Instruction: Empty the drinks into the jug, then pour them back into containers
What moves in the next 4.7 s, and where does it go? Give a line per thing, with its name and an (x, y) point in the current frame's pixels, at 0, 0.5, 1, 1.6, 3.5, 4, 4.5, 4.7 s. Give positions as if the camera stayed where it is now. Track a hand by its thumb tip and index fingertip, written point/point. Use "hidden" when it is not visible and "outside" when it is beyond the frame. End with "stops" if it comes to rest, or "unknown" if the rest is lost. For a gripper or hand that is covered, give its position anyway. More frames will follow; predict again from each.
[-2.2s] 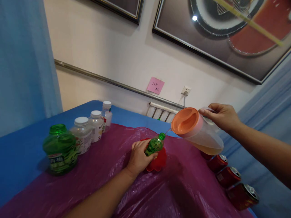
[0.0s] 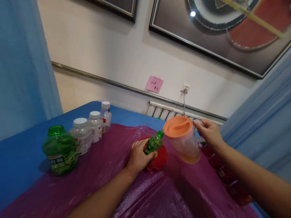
clear plastic jug with orange lid: (183, 140) (187, 151) (190, 152) stops
green plastic bottle: (153, 144) (150, 143) (150, 141) (161, 152) (203, 132) stops
left hand: (154, 152)/(151, 140) (153, 144)/(147, 137) (154, 145)/(144, 134) (161, 162)/(153, 141) unknown
right hand: (193, 121)/(201, 131) (207, 143)/(206, 154) (215, 158)/(219, 156) (161, 169)/(164, 147) (208, 144)/(208, 143) outside outside outside

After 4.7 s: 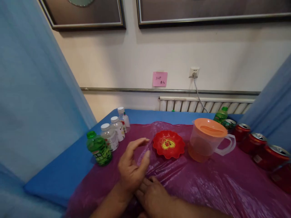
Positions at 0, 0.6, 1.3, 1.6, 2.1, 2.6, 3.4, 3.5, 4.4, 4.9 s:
clear plastic jug with orange lid: (206, 140) (206, 140) (206, 140) (206, 140) (202, 136) (199, 120) (196, 115) stops
green plastic bottle: (100, 149) (125, 138) (155, 125) (164, 129) (166, 134) (167, 135) stops
right hand: outside/(131, 193) (171, 201)/(164, 186) (208, 181)/(201, 175) (233, 157)/(236, 149) (223, 127)/(223, 138) (210, 98)/(219, 108) (192, 95)/(208, 99) (191, 95)/(208, 99) (191, 94)/(207, 97) (191, 94)/(207, 96)

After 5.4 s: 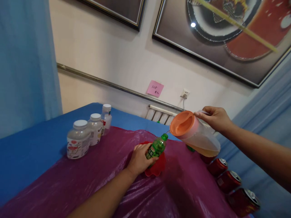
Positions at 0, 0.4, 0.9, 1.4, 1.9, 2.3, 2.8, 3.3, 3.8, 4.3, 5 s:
clear plastic jug with orange lid: (196, 134) (196, 133) (197, 134) (198, 133) (200, 133) stops
right hand: (193, 113)/(205, 120) (194, 113)/(206, 119) (195, 113)/(207, 119) (196, 112)/(209, 119) (198, 111)/(210, 118) stops

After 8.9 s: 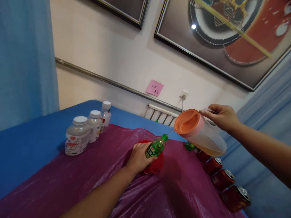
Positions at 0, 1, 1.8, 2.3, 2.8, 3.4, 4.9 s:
clear plastic jug with orange lid: (200, 133) (197, 134) (188, 144) (187, 154) stops
green plastic bottle: (156, 148) (156, 148) (155, 148) (158, 144) (162, 146) (187, 159) (202, 143)
left hand: (155, 158)/(154, 145) (155, 159)/(155, 145) (155, 155)/(153, 144) (155, 151)/(151, 139) (156, 156)/(151, 141) (165, 174)/(164, 151) (159, 157)/(161, 149)
right hand: (198, 111)/(209, 118) (195, 114)/(206, 121) (201, 127)/(206, 137) (206, 148)/(205, 159) (214, 163)/(217, 162) (168, 177)/(174, 154) (201, 143)/(203, 142)

